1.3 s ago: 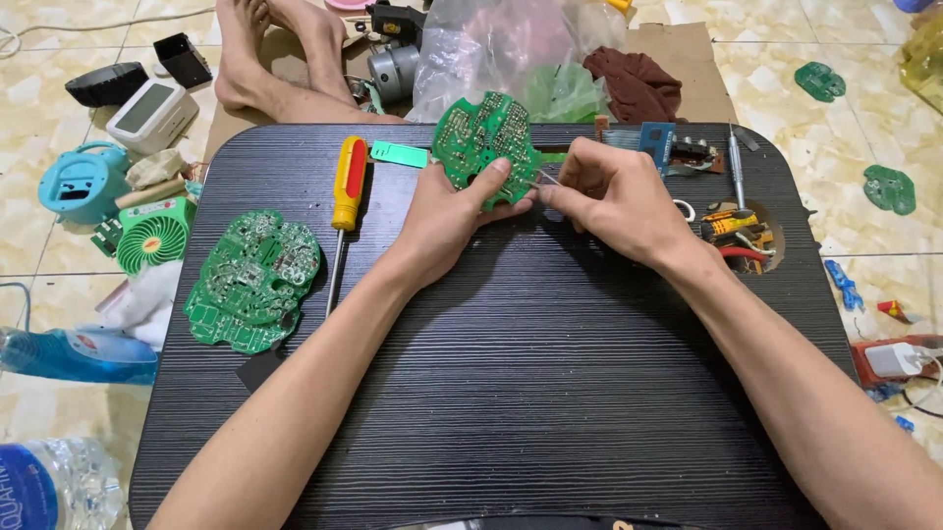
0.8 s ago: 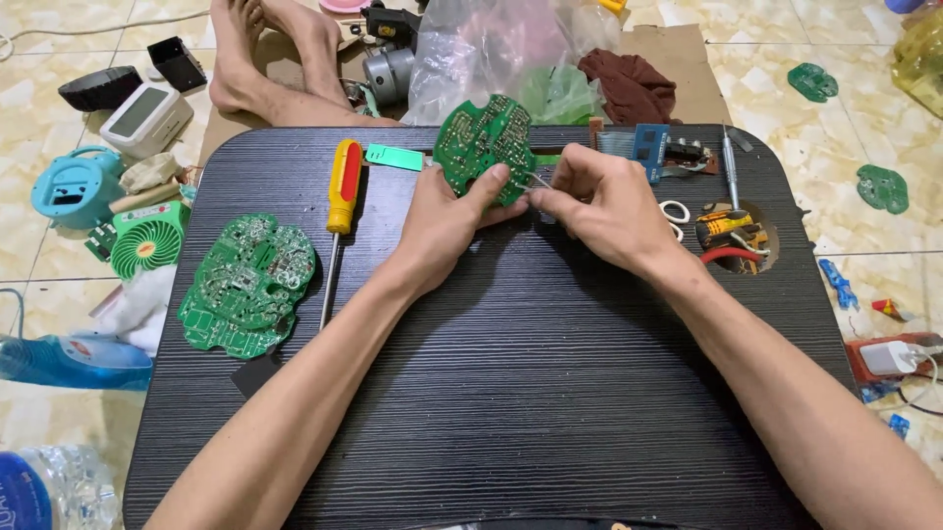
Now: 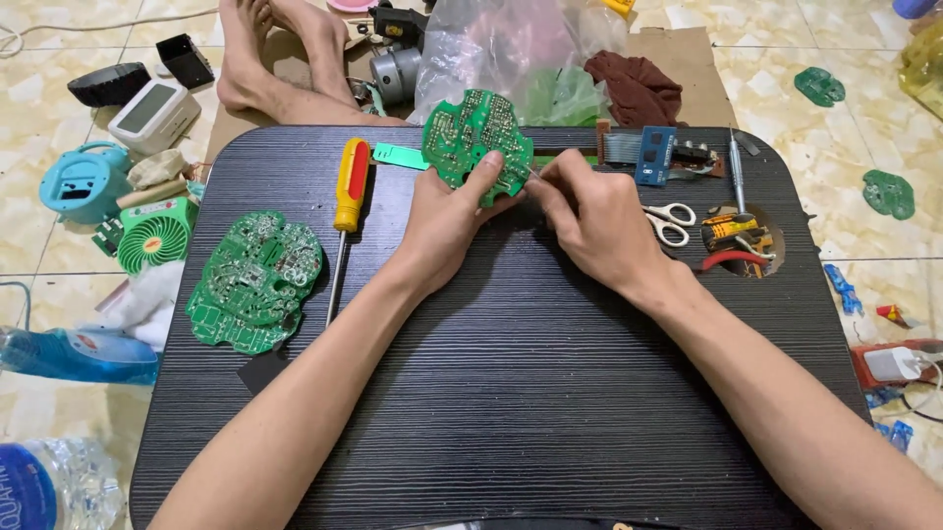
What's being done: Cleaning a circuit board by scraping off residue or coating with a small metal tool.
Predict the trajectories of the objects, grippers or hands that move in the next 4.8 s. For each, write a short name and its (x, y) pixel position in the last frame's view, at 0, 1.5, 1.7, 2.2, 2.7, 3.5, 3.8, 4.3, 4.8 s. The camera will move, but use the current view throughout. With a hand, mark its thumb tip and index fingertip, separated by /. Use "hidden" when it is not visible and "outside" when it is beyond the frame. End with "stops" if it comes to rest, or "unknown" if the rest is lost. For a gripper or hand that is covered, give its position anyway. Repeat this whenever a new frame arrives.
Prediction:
green circuit board: (477, 144) (441, 138) (451, 140) (474, 157) (472, 153) (479, 158) stops
metal tweezers: (542, 180) (538, 212) (561, 170) (580, 152) (556, 200) (557, 203) (550, 208) stops
left hand: (494, 155)/(498, 146) (444, 128)/(441, 148) (457, 126)/(451, 146) (484, 145)/(472, 165) (478, 138)/(471, 142) (490, 139)/(448, 102) (497, 144)/(446, 107) (486, 151)/(441, 123) (483, 149)/(436, 118)
right hand: (532, 184)/(543, 187) (531, 158)/(520, 184) (563, 101)/(541, 122) (588, 97)/(569, 123) (529, 189)/(534, 196) (536, 196)/(538, 196) (531, 202)/(532, 205) (531, 205)/(539, 218) (526, 202)/(536, 208)

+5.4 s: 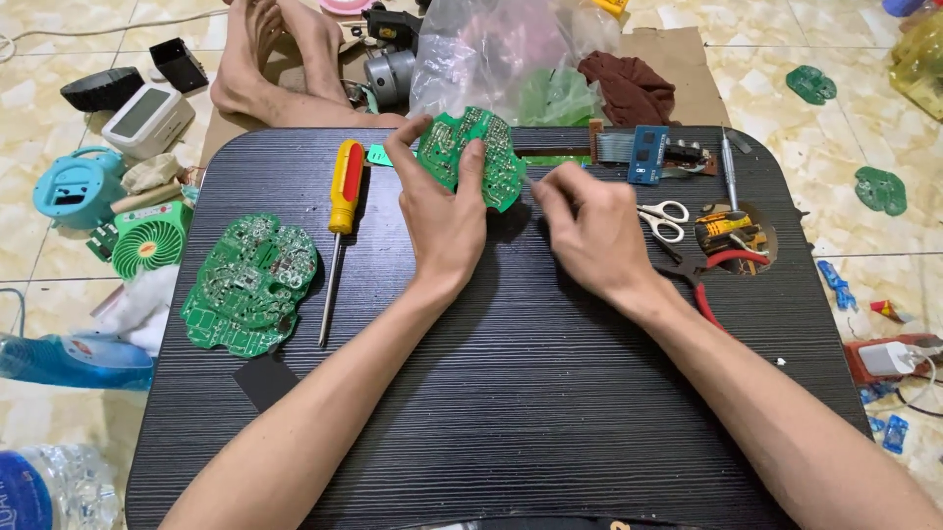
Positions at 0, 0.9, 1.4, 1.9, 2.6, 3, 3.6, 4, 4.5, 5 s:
left hand: (474, 145)/(425, 119) (496, 142)/(461, 153) (489, 145)/(459, 159) (484, 143)/(452, 143) (470, 141)/(436, 137) (472, 137)/(423, 114) (488, 140)/(458, 137) (483, 141)/(458, 140) (487, 146)/(455, 136) (493, 132)/(483, 159)
right hand: (540, 186)/(537, 202) (535, 197)/(539, 202) (539, 192)/(535, 205) (535, 192)/(535, 198) (532, 194)/(537, 201) (535, 197)/(539, 199) (534, 194)/(541, 201) (530, 198)/(536, 205) stops

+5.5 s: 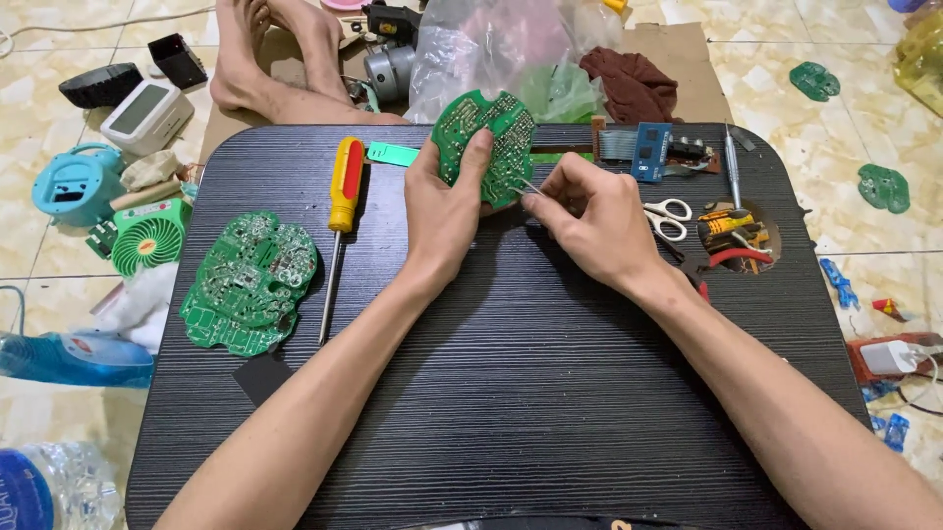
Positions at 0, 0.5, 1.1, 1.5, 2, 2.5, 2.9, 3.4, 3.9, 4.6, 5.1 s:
green circuit board: (482, 149) (477, 147) (470, 141) (472, 141) (483, 145) (480, 142) (483, 148) (481, 150) (483, 142) (502, 149) (490, 152)
metal tweezers: (542, 194) (538, 192) (538, 184) (552, 209) (553, 205) (556, 208) (544, 185) stops
left hand: (484, 130)/(484, 137) (474, 134)/(473, 138) (461, 122)/(469, 140) (458, 124)/(470, 149) (479, 134)/(492, 151) (475, 132)/(487, 153) (483, 133)/(495, 153) (474, 132)/(475, 139) (497, 131)/(482, 127) (519, 145)/(514, 158) (495, 143)/(497, 159)
right hand: (534, 203)/(541, 207) (522, 195)/(534, 210) (524, 182)/(533, 197) (526, 179)/(539, 195) (528, 183)/(543, 199) (531, 180)/(544, 198) (528, 190)/(544, 203) (528, 184)/(540, 196) (528, 195)/(539, 196) (546, 197)/(549, 197) (531, 191)/(537, 202)

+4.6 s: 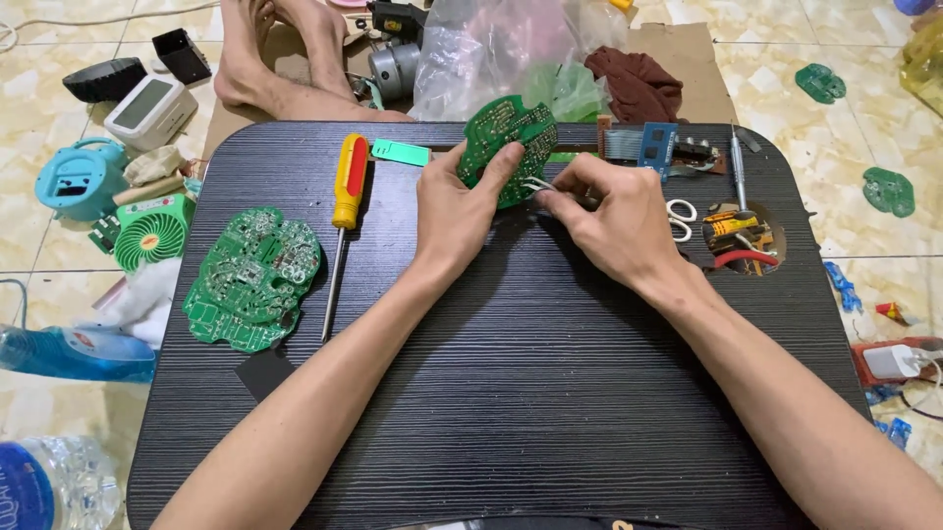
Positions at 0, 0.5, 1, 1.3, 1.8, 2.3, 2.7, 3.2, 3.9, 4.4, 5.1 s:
green circuit board: (507, 149) (494, 151) (484, 139) (484, 139) (487, 140) (489, 140) (490, 140) (491, 141) (503, 145) (505, 148) (493, 143)
metal tweezers: (551, 187) (550, 182) (560, 208) (563, 207) (561, 207) (561, 208) (566, 207) (552, 178) (560, 182) (557, 185) (561, 177)
left hand: (524, 144)/(519, 158) (500, 142)/(501, 158) (487, 135)/(489, 144) (490, 135)/(492, 137) (492, 129)/(504, 145) (490, 133)/(503, 147) (494, 133)/(507, 147) (497, 136)/(507, 154) (522, 138)/(525, 159) (510, 141)/(519, 170) (494, 138)/(506, 158)
right hand: (550, 197)/(553, 197) (535, 191)/(541, 202) (532, 176)/(544, 197) (535, 173)/(547, 195) (535, 174)/(547, 195) (535, 176)/(548, 196) (540, 169)/(552, 192) (535, 185)/(551, 196) (549, 192)/(560, 194) (545, 194)/(555, 199) (537, 185)/(550, 195)

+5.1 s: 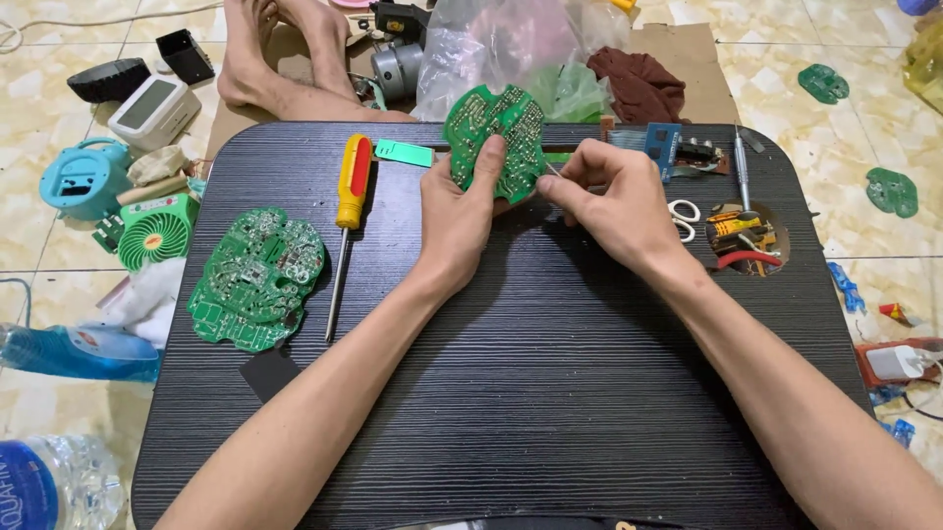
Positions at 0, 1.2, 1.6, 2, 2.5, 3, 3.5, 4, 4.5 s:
metal tweezers: (561, 177) (567, 203) (567, 206) (555, 173) stops
left hand: (494, 138)/(507, 157) (500, 142)/(509, 155) (502, 142)/(499, 149) (503, 140)/(498, 149) (514, 146)/(503, 139) (518, 158)/(513, 147) (518, 163)/(517, 146) (513, 159)/(510, 148) (508, 150)/(507, 145)
right hand: (538, 185)/(551, 194) (537, 170)/(552, 191) (537, 176)/(551, 197) (538, 173)/(540, 183) (552, 162)/(541, 163) (544, 161)/(553, 170) (541, 162)/(547, 181) (543, 168)/(549, 182) (546, 170)/(542, 187)

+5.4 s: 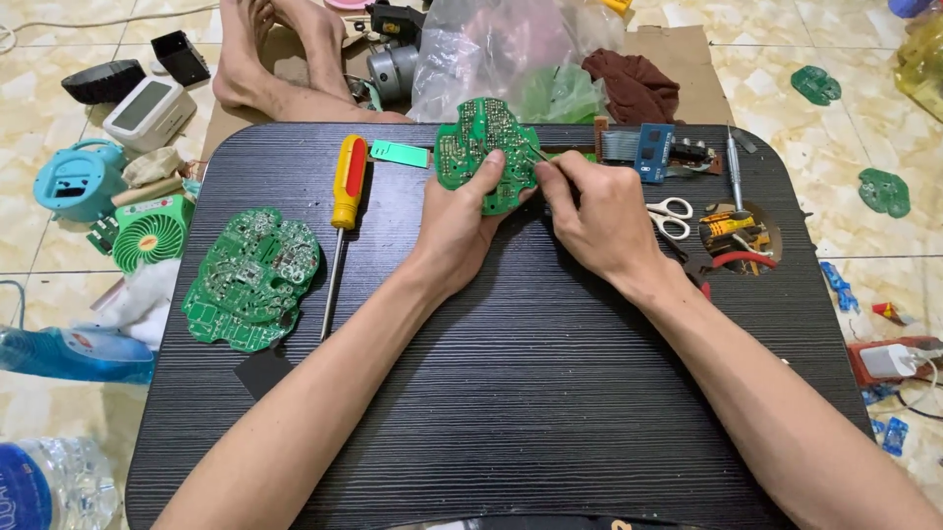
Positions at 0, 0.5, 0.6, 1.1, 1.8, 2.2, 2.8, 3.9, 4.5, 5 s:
metal tweezers: (550, 162) (552, 164) (554, 164) (548, 170) (552, 164) (557, 160) (555, 177) (546, 194) (551, 189) (552, 189)
left hand: (501, 147)/(503, 142) (506, 155)/(506, 146) (505, 153)/(505, 144) (509, 154)/(509, 144) (509, 155)/(507, 145) (513, 158)/(508, 149) (501, 139)/(492, 150) (497, 139)/(494, 165) stops
right hand: (543, 164)/(543, 184) (546, 163)/(548, 192) (546, 162)/(548, 195) (536, 170)/(543, 191) (543, 164)/(548, 194) (552, 156)/(556, 200) (538, 174)/(546, 179) (537, 187)/(534, 195) stops

